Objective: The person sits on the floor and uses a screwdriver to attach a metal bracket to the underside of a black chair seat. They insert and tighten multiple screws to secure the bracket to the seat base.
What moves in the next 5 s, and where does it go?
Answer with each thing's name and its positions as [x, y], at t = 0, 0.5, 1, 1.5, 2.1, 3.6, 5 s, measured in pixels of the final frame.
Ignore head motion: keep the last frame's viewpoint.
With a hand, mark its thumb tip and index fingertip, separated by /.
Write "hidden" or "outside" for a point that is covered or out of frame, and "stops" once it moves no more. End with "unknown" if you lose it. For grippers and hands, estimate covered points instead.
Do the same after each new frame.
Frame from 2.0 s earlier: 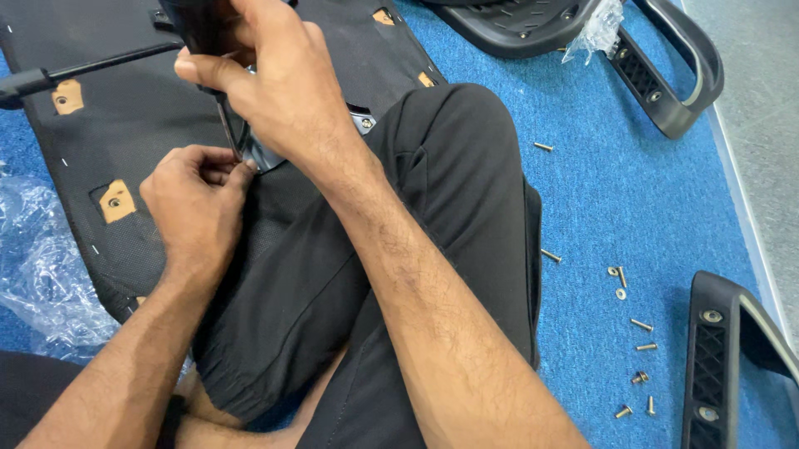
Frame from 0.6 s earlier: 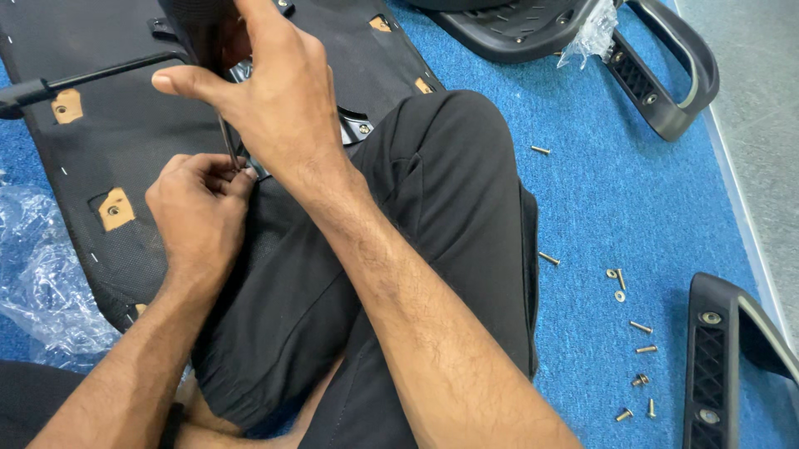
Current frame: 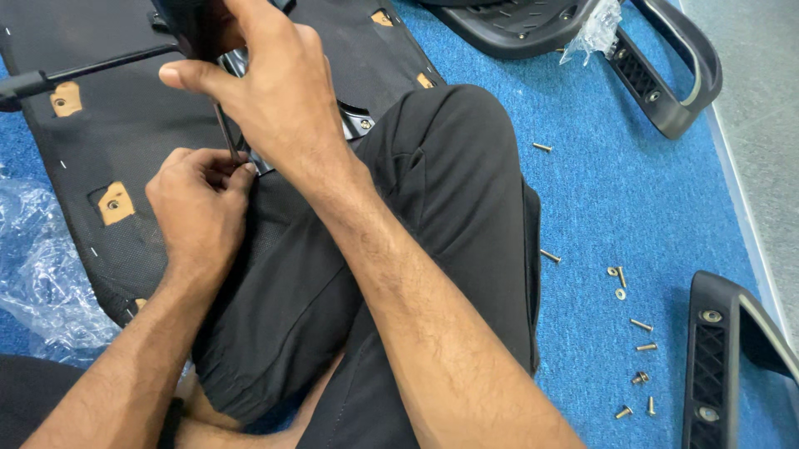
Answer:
black-handled screwdriver: [202, 44] [207, 49] [223, 55] [218, 63] [236, 25] [200, 50] [219, 59]
right hand: [168, 71]/[201, 13] [206, 80]/outside [210, 72]/[200, 23] [177, 85]/[208, 36] [216, 31]/[249, 29] [192, 64]/outside [168, 64]/[207, 27]

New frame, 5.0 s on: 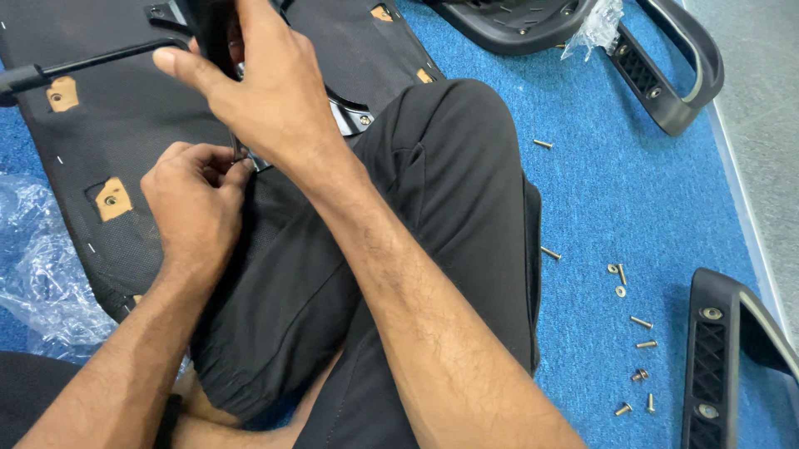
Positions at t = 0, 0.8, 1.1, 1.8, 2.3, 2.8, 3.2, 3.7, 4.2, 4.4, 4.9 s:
black-handled screwdriver: [216, 50] [213, 46] [203, 45] [195, 36] [205, 41] [193, 46] [196, 37] [189, 38] [208, 38] [208, 39] [192, 42]
right hand: [165, 54]/[204, 17] [189, 67]/[173, 5] [173, 64]/[199, 6] [162, 60]/[204, 18] [151, 68]/outside [197, 60]/outside [191, 54]/outside [180, 61]/[194, 3] [186, 53]/[191, 1] [186, 54]/outside [162, 65]/outside

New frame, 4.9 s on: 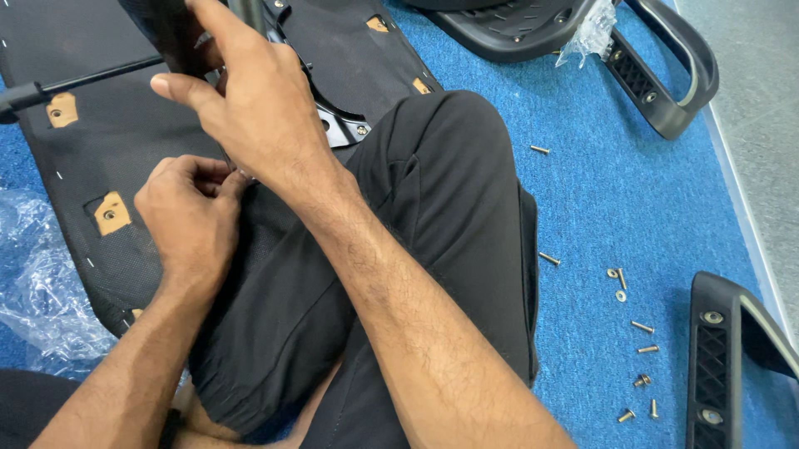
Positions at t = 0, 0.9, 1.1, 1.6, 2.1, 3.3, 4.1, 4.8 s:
black-handled screwdriver: [190, 60] [204, 54] [193, 54] [212, 65] [217, 66] [197, 61] stops
right hand: [160, 83]/outside [178, 68]/[182, 12] [153, 72]/[190, 20] [191, 76]/[164, 33] [160, 85]/[208, 15] [172, 75]/outside [176, 86]/[207, 48] [166, 84]/[187, 22]

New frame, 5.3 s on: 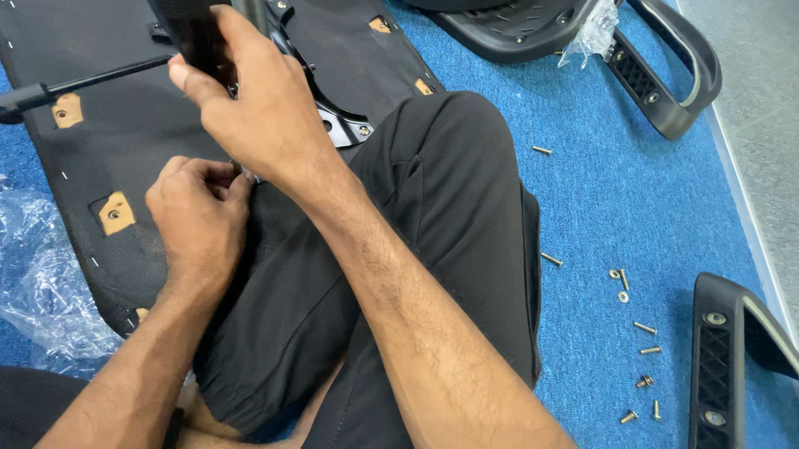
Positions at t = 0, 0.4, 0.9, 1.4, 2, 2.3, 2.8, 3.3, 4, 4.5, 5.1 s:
black-handled screwdriver: [210, 60] [202, 62] [198, 58] [226, 47] [193, 66] [202, 62] [178, 68] [209, 61] [202, 61] [226, 66] [218, 67]
right hand: [186, 76]/[195, 35] [196, 77]/[178, 14] [169, 78]/[195, 31] [222, 60]/[214, 32] [167, 89]/[180, 32] [198, 84]/[178, 35] [158, 100]/[190, 61] [187, 81]/[188, 40] [180, 78]/[178, 4] [184, 73]/[183, 41] [175, 76]/[178, 35]

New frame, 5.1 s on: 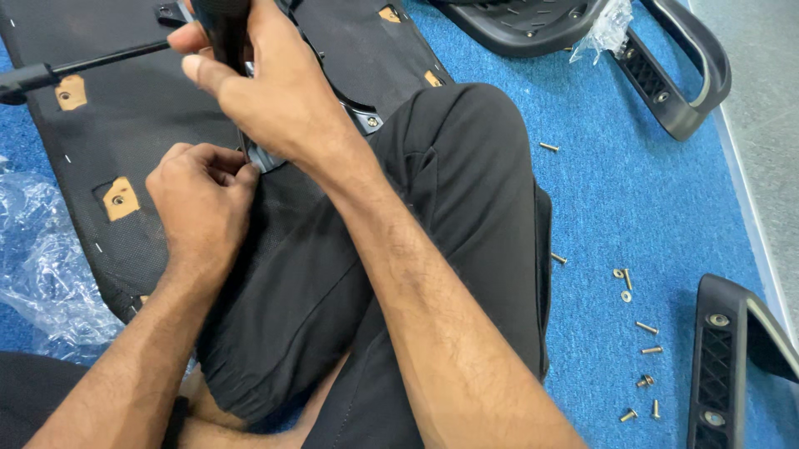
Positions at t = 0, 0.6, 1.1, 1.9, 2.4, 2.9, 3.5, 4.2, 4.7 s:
black-handled screwdriver: [228, 50] [219, 47] [219, 49] [228, 39] [214, 52] [191, 47] [205, 46] [212, 54] [222, 62]
right hand: [185, 57]/[189, 15] [169, 67]/[210, 6] [193, 77]/[233, 30] [209, 42]/[207, 35] [201, 67]/[178, 24] [167, 68]/[191, 21] [199, 67]/[184, 0] [184, 64]/[184, 13] [177, 73]/[188, 23]

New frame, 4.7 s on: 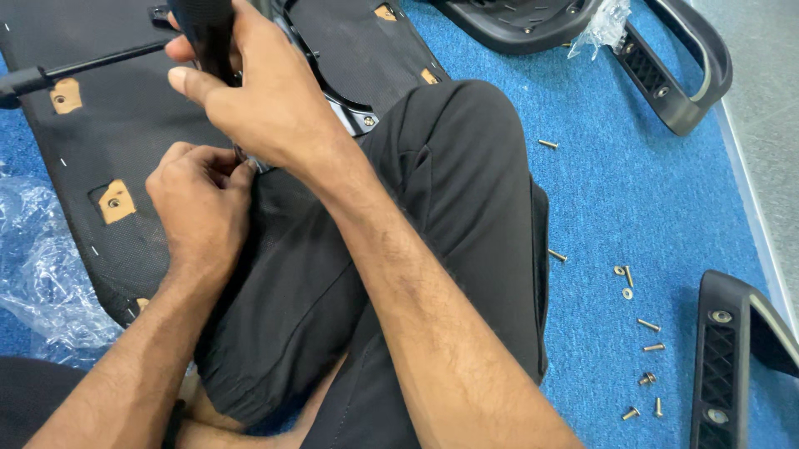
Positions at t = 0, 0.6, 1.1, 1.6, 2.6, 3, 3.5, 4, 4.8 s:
black-handled screwdriver: [215, 57] [207, 52] [211, 50] [185, 42] [171, 34] [184, 35] [228, 43] [211, 40] [203, 45]
right hand: [168, 69]/[179, 17] [171, 64]/outside [197, 67]/[176, 30] [166, 62]/[178, 19] [159, 52]/[171, 10] [173, 55]/[193, 16] [202, 54]/[200, 7] [174, 57]/outside [175, 59]/[174, 17]

